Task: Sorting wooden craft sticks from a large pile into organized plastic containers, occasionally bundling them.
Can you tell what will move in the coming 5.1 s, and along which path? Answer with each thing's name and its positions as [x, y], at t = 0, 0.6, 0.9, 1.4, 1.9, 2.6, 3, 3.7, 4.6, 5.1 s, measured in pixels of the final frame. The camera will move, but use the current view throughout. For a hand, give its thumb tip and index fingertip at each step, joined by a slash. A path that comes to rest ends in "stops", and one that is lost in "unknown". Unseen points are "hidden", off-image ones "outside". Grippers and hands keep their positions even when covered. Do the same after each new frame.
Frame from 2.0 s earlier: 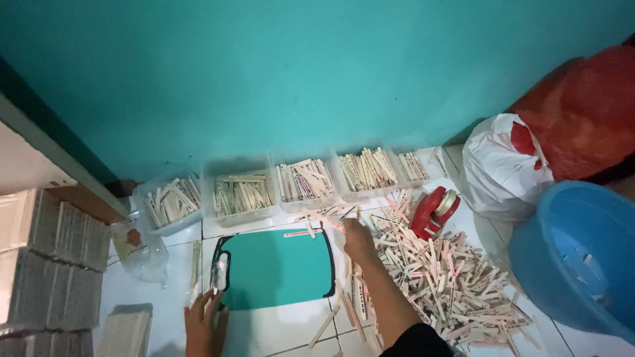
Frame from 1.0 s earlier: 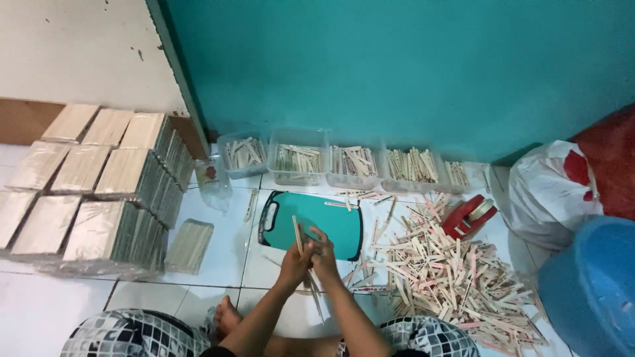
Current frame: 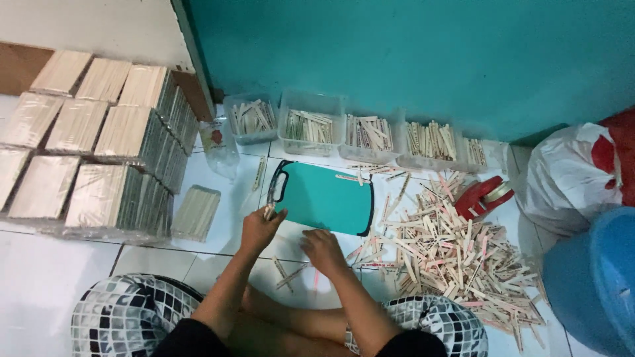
bundle of wooden craft sticks: [268, 212] [291, 246] [293, 248] [290, 239] [288, 251] [273, 254] [282, 253] [357, 219] [310, 252] [282, 219]
left hand: [284, 217]/[274, 226] [289, 259]/[287, 250] [297, 246]/[301, 244] [277, 222]/[291, 233] [285, 233]/[295, 244] [278, 235]/[282, 242] [286, 236]/[289, 245] [367, 209]/[360, 215] [320, 250]/[318, 246] [298, 213]/[290, 222]
right hand: [304, 244]/[301, 233] [328, 256]/[324, 247] [334, 258]/[333, 246] [320, 261]/[325, 262] [313, 265]/[311, 251] [392, 247]/[403, 222] [389, 241]/[394, 231] [367, 229]/[365, 219] [308, 250]/[306, 228] [323, 244]/[319, 236]

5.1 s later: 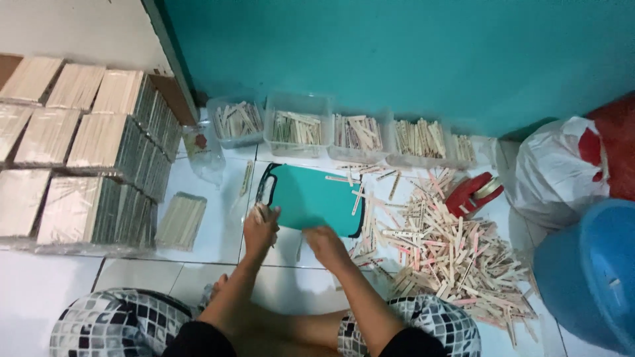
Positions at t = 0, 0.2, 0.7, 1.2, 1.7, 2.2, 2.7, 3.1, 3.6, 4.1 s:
bundle of wooden craft sticks: [265, 218] [261, 227] [272, 239] [273, 238] [326, 213] [324, 220] [294, 234] stops
left hand: [281, 211]/[273, 220] [272, 209]/[271, 216] [274, 222]/[277, 232] [271, 220]/[283, 224] [284, 234]/[289, 231] [267, 226]/[258, 224] [272, 232]/[269, 227] [274, 235]/[273, 230] stops
right hand: [308, 241]/[303, 233] [302, 254]/[302, 256] [306, 212]/[302, 207] [277, 228]/[276, 214] [327, 230]/[335, 209] [330, 221]/[334, 213] [307, 243]/[303, 232] stops

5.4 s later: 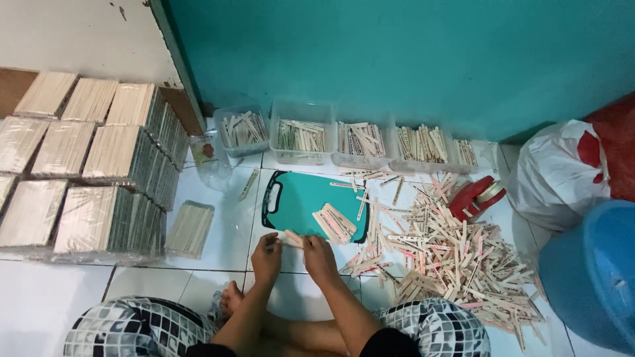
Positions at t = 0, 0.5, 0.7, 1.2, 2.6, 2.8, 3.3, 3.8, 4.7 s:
bundle of wooden craft sticks: [293, 239] [290, 234] [287, 232] [287, 230] [283, 238] [281, 241] [292, 254] [281, 247] [272, 247]
left hand: [277, 241]/[276, 235] [287, 235]/[297, 232] [287, 235]/[295, 231] [286, 234]/[292, 231] [283, 234]/[282, 230] [279, 234]/[288, 236] [292, 244]/[299, 250] [278, 241]/[286, 245] [262, 234]/[273, 234]
right hand: [306, 246]/[303, 235] [296, 246]/[292, 247] [293, 246]/[291, 249] [292, 247]/[290, 236] [285, 252]/[283, 245] [285, 257]/[283, 256] [284, 281]/[292, 226] [339, 232]/[339, 222] [307, 243]/[310, 238]

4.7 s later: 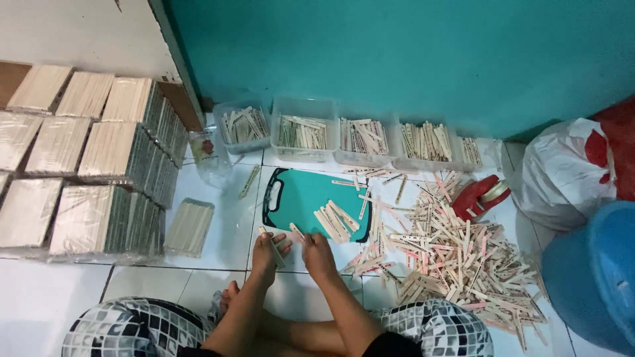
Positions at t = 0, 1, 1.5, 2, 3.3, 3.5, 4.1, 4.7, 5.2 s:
bundle of wooden craft sticks: [271, 247] [282, 241] [279, 243] [278, 243] [289, 260] [289, 254] [281, 251] [279, 248] [279, 241]
left hand: [261, 233]/[272, 234] [277, 234]/[279, 231] [273, 233]/[281, 235] [271, 228]/[278, 231] [292, 236]/[300, 251] [285, 235]/[294, 245] [281, 234]/[290, 244] [280, 233]/[286, 232] [279, 228]/[282, 229]
right hand: [306, 243]/[309, 237] [290, 247]/[289, 238] [287, 252]/[287, 240] [288, 248]/[286, 237] [278, 284]/[293, 218] [286, 281]/[296, 217] [340, 227]/[341, 219] [322, 229]/[321, 223] [291, 246]/[286, 232]

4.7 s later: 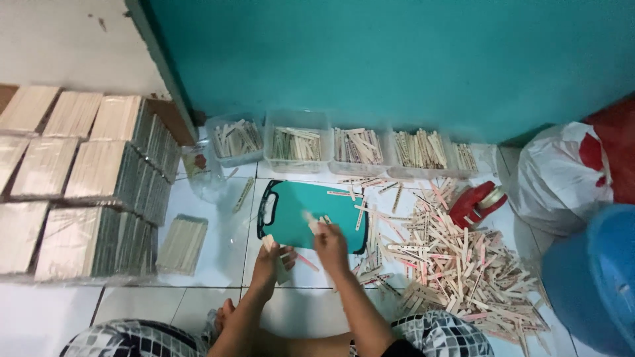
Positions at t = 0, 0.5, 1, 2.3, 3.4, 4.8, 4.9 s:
small bunch of wooden craft sticks: [324, 222] [324, 222] [324, 222] [322, 230] [321, 230] [328, 235] [328, 235]
left hand: [275, 243]/[282, 241] [274, 238]/[277, 238] [290, 248]/[293, 252] [279, 250]/[284, 250] [278, 251]/[283, 251] [291, 249]/[290, 246] [291, 248]/[292, 247]
right hand: [318, 237]/[316, 231] [286, 255]/[281, 241] [283, 296]/[290, 230] [328, 240]/[328, 230] [326, 239]/[325, 229] [278, 303]/[289, 225] [277, 295]/[291, 224]

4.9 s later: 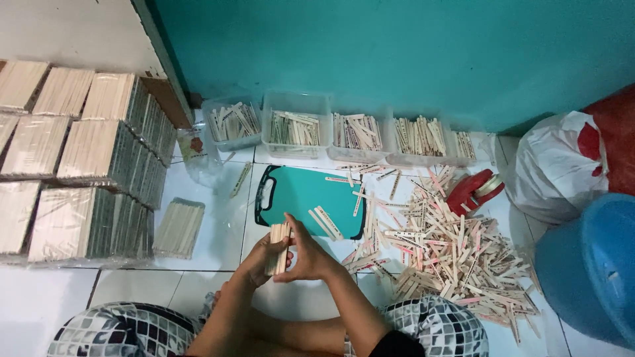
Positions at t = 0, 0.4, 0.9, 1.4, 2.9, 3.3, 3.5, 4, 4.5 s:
bundle of wooden craft sticks: [278, 249] [279, 250] [284, 253] [252, 238] [260, 241] [261, 244] [261, 243] [262, 239] [259, 236]
small bunch of wooden craft sticks: [325, 222] [325, 222] [325, 222] [325, 222] [354, 199] [360, 205] [361, 198] [308, 207] [298, 209]
left hand: [288, 236]/[288, 236] [288, 239]/[287, 240] [295, 251]/[293, 238] [260, 227]/[254, 226] [268, 235]/[264, 230] [269, 237]/[265, 233] [268, 236]/[264, 233] [269, 233]/[264, 228] [267, 230]/[263, 226]
right hand: [274, 282]/[288, 212] [272, 283]/[287, 215] [291, 234]/[290, 227] [295, 243]/[296, 243] [357, 210]/[360, 198] [370, 212]/[364, 208] [367, 205]/[365, 203] [313, 215]/[309, 202] [312, 221]/[307, 208]

